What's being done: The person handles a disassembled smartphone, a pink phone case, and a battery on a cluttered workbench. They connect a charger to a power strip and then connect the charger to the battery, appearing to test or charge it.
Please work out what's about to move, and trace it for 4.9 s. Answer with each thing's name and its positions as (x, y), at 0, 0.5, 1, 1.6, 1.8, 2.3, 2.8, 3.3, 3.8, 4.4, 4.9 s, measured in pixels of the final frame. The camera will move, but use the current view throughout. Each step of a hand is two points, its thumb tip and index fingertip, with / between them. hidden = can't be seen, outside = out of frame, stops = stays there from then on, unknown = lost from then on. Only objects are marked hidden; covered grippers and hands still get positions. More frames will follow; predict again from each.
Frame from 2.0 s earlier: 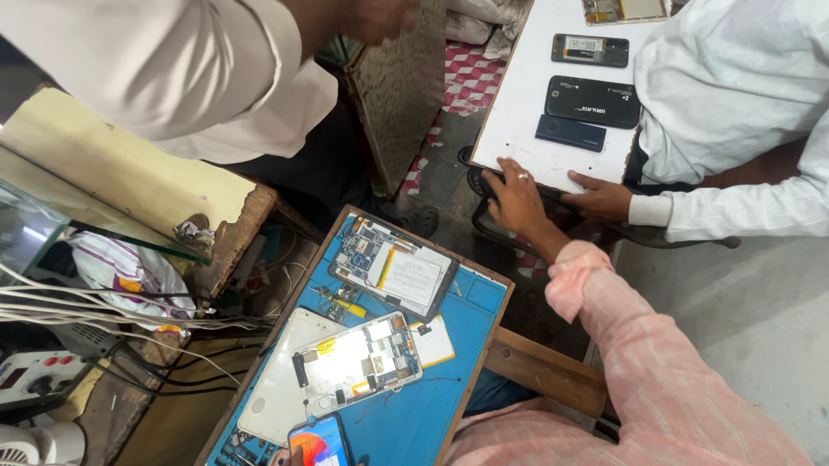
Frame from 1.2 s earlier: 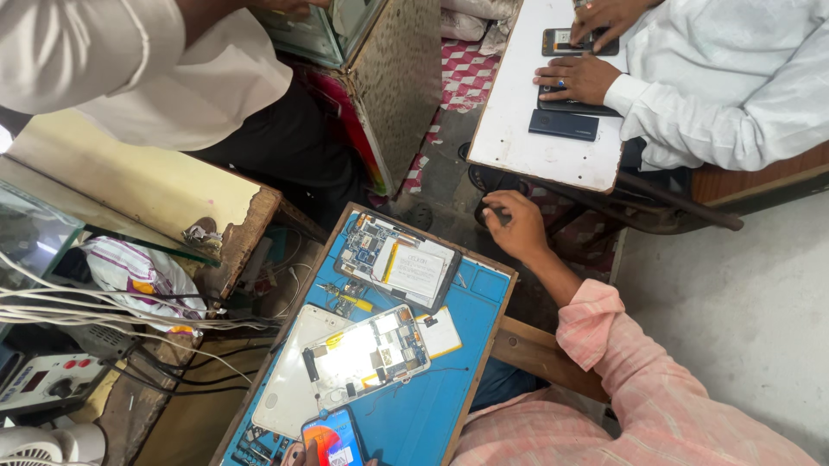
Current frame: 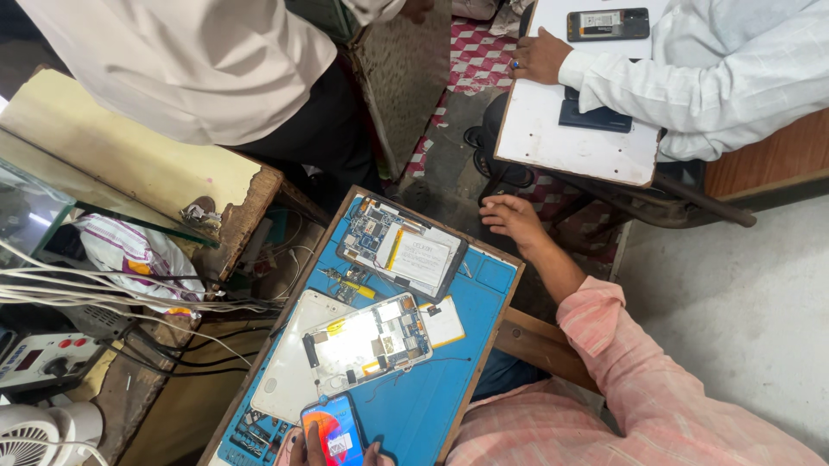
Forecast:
left hand: (363, 436)/(329, 411) (362, 441)/(323, 415) (363, 449)/(316, 423) (367, 456)/(346, 426) (367, 455)/(319, 425) (371, 447)/(307, 424) (367, 447)/(309, 420) (369, 447)/(308, 422) (368, 447)/(306, 423) (370, 444)/(308, 421) (376, 446)/(312, 420)
right hand: (485, 200)/(479, 197) (469, 217)/(464, 210) (465, 226)/(461, 217) (467, 231)/(461, 219) (467, 232)/(461, 219) (468, 235)/(459, 219) (466, 237)/(458, 219) (464, 238)/(456, 219) (462, 239)/(455, 221) (466, 243)/(454, 225) (468, 241)/(457, 227)

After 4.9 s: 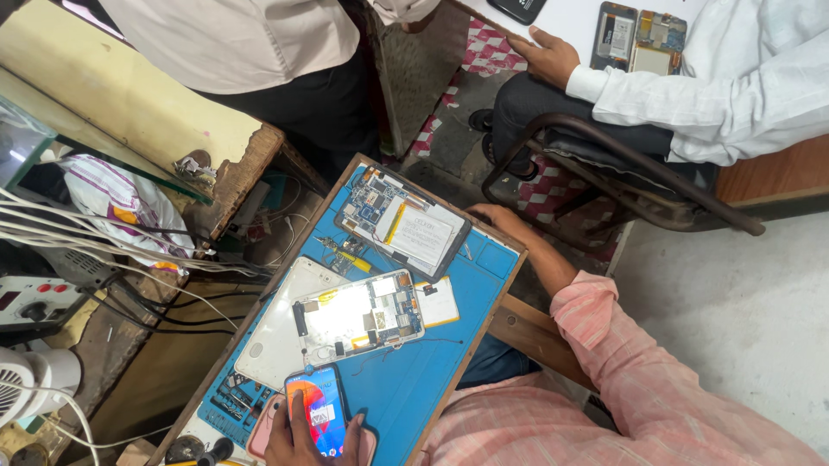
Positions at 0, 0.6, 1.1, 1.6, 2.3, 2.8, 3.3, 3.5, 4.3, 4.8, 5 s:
smartphone with rubber bands: (317, 412) (318, 414) (319, 417) (321, 418) (319, 411) (327, 415) (336, 411) (336, 408) (346, 386) (350, 394) (332, 428)
disassembled white tablet: (359, 318) (359, 318) (359, 318) (359, 318) (359, 318) (359, 318) (359, 318) (359, 318) (349, 309) (356, 308) (333, 311)
left hand: (356, 420)/(295, 390) (349, 425)/(286, 398) (332, 431)/(285, 411) (340, 427)/(289, 411) (335, 427)/(291, 403) (367, 420)/(315, 393) (380, 422)/(326, 380) (373, 415)/(317, 384) (388, 398)/(314, 378) (379, 411)/(309, 397) (368, 437)/(282, 433)
right hand: (468, 226)/(458, 211) (468, 223)/(458, 210) (467, 225)/(458, 211) (467, 224)/(459, 214) (489, 191)/(487, 177) (373, 341)/(365, 335) (372, 399)/(366, 392) (375, 390)/(370, 386) (404, 321)/(370, 280) (413, 326)/(372, 281) (386, 337)/(342, 293)

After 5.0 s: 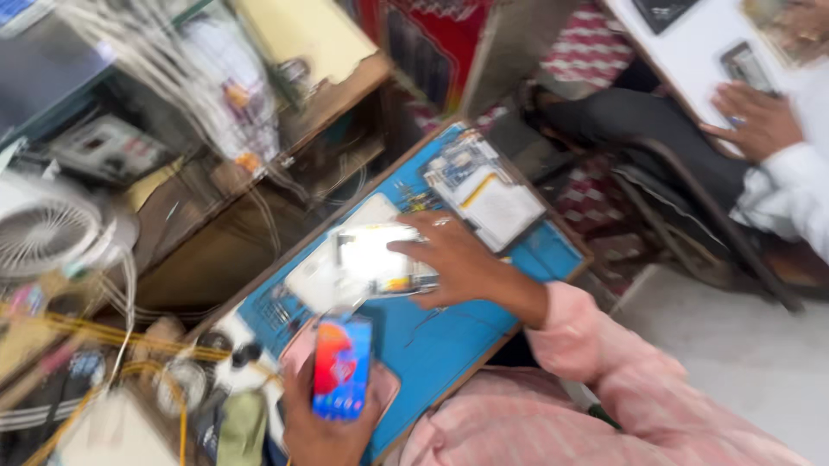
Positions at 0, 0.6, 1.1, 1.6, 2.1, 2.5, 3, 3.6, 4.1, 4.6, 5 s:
smartphone with rubber bands: (341, 369) (332, 349) (321, 346) (312, 362) (317, 366) (318, 362) (319, 363) (337, 374) (383, 359) (328, 384) (301, 400)
disassembled white tablet: (386, 260) (339, 263) (342, 263) (340, 269) (337, 268) (337, 268) (340, 268) (347, 266) (356, 261) (373, 246) (368, 267)
left hand: (372, 388)/(294, 359) (352, 372)/(274, 345) (336, 367)/(251, 338) (316, 376)/(252, 338) (323, 378)/(261, 340) (324, 376)/(265, 337) (316, 376)/(271, 330) (320, 388)/(312, 329) (390, 373)/(344, 312) (306, 415)/(317, 341) (283, 441)/(297, 360)
right hand: (417, 301)/(390, 247) (372, 297)/(333, 251) (369, 302)/(341, 254) (372, 314)/(342, 255) (364, 314)/(338, 257) (364, 314)/(338, 257) (370, 315)/(340, 255) (382, 311)/(351, 251) (400, 298)/(366, 246) (419, 278)/(386, 223) (424, 285)/(380, 242)

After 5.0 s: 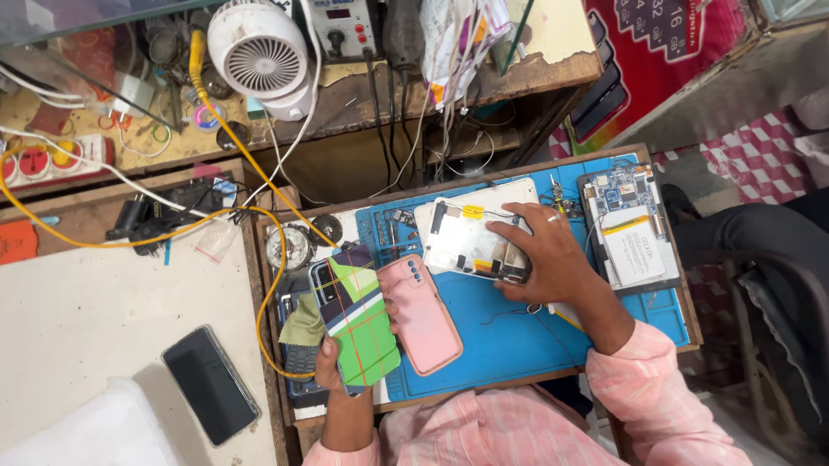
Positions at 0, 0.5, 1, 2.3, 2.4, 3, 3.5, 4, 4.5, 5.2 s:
smartphone with rubber bands: (354, 320) (343, 327) (376, 319) (321, 331) (326, 330) (403, 299) (416, 292) (402, 305) (381, 303) (393, 299)
pink phone case: (421, 315) (421, 315) (421, 315) (421, 315) (421, 315) (421, 315) (421, 315) (421, 315) (439, 320) (458, 330)
disassembled white tablet: (479, 241) (506, 229) (481, 222) (512, 251) stops
red and black screwdriver: hidden hidden hidden hidden (412, 250) (515, 231) (491, 272) stops
left hand: (327, 344)/(364, 285) (325, 351)/(348, 281) (391, 337)/(345, 275) (356, 346)/(287, 302) (360, 344)/(289, 300) (434, 326)/(370, 265) (444, 316)/(383, 260) (416, 314)/(389, 256) (379, 294)/(389, 271) (400, 296)/(369, 255)
right hand: (504, 286)/(492, 226) (539, 267)/(509, 205) (514, 262)/(485, 198) (416, 251)/(408, 247) (429, 244)/(418, 238) (539, 243)/(550, 238) (471, 368)/(464, 328) (472, 354)/(477, 341) (466, 365)/(476, 355) (486, 369)/(501, 362)

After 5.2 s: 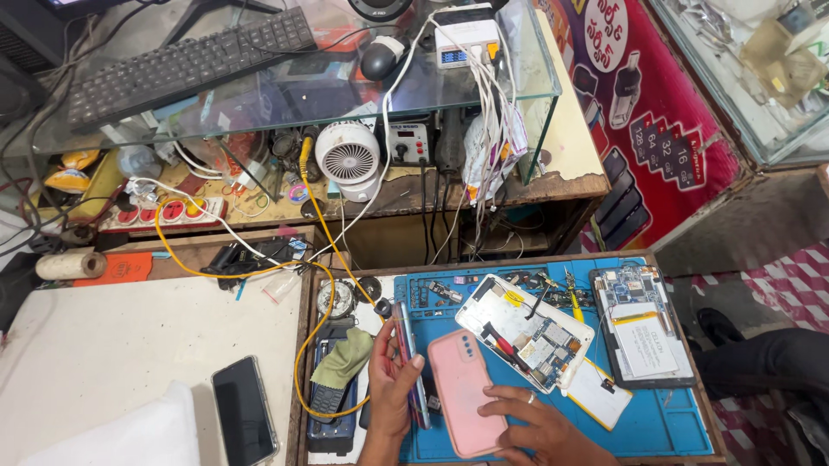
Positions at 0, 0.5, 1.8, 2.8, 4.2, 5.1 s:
smartphone with rubber bands: (412, 364) (439, 374) (465, 378) (454, 397) (477, 374) (485, 370)
pink phone case: (468, 392) (458, 368) (471, 374) (460, 389) (474, 371) (459, 369)
left hand: (419, 360)/(397, 320) (451, 370)/(421, 329) (409, 331)/(431, 320) (414, 349)/(420, 350) (424, 352)/(443, 348) (450, 364)/(451, 348)
right hand: (496, 455)/(513, 450) (469, 430)/(474, 428) (506, 417)/(484, 372) (508, 410)/(484, 385) (530, 379)/(500, 365) (489, 436)/(500, 355)

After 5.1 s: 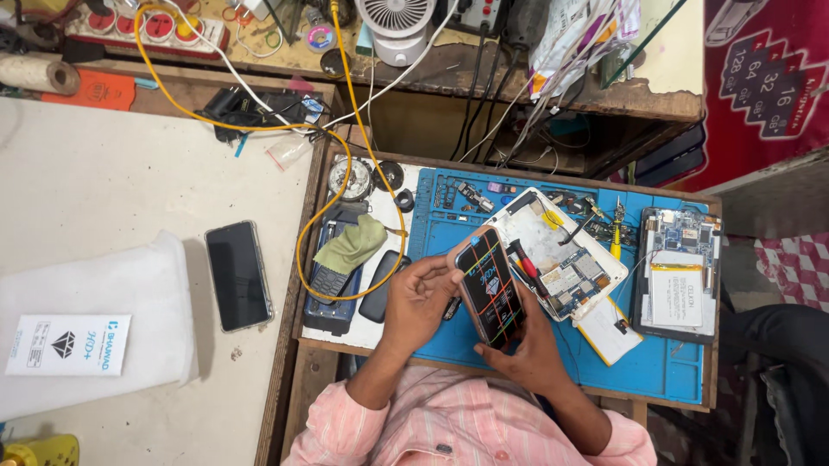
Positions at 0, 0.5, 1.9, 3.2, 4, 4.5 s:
smartphone with rubber bands: (491, 290) (487, 291) (447, 276) (471, 264) (427, 245) outside
pink phone case: (486, 291) (484, 292) (447, 276) (471, 264) (440, 240) outside
left hand: (458, 277)/(461, 262) (442, 273)/(446, 257) (428, 296)/(410, 249) (470, 297)/(437, 242) (443, 256)/(404, 205) (87, 366)/outside
right hand: (478, 349)/(508, 278) (480, 346)/(515, 277) (467, 338)/(474, 270) (487, 320)/(508, 262) (501, 304)/(517, 260) (499, 262)/(498, 223)

